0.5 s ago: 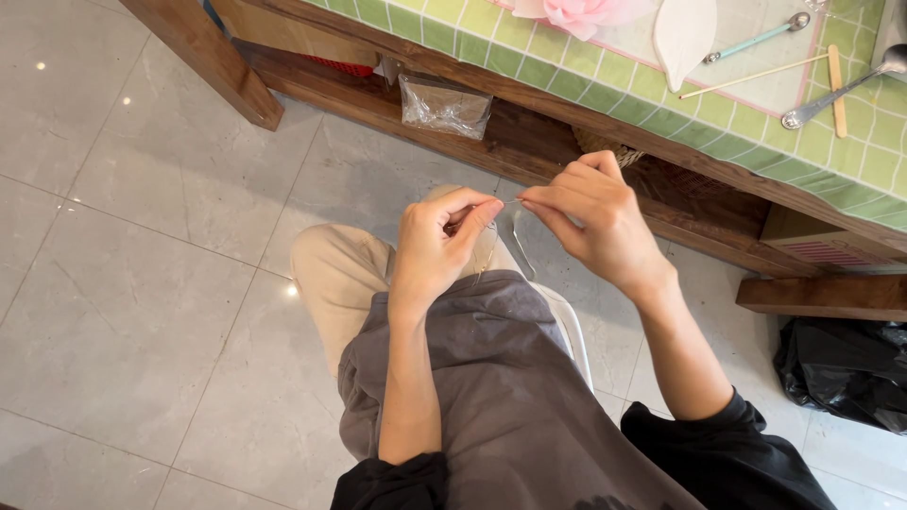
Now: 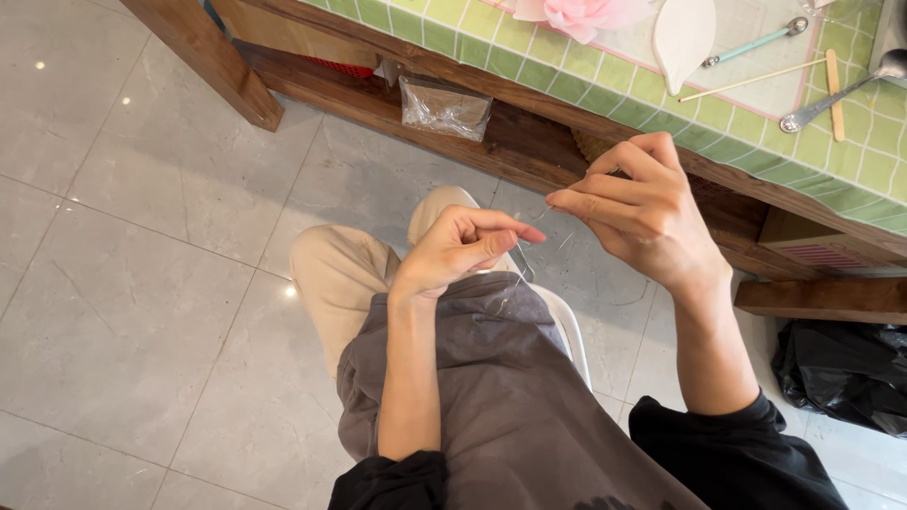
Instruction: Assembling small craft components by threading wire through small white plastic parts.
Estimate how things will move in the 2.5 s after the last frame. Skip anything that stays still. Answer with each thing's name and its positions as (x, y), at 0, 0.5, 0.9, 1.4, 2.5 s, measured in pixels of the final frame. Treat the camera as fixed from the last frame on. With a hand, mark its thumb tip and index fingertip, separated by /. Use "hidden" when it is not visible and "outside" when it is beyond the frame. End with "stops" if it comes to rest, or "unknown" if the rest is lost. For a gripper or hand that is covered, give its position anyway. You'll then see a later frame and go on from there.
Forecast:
thin metal wire: (536, 227) (557, 215) (580, 211) (597, 256) (562, 244)
left hand: (516, 240)/(537, 241) (543, 231)/(549, 234) (501, 224)/(509, 202) (593, 274)/(592, 255) (554, 255)/(559, 243)
right hand: (571, 209)/(555, 198) (586, 198)/(581, 190) (614, 193)/(594, 191) (636, 262)/(612, 245) (580, 244)/(574, 232)

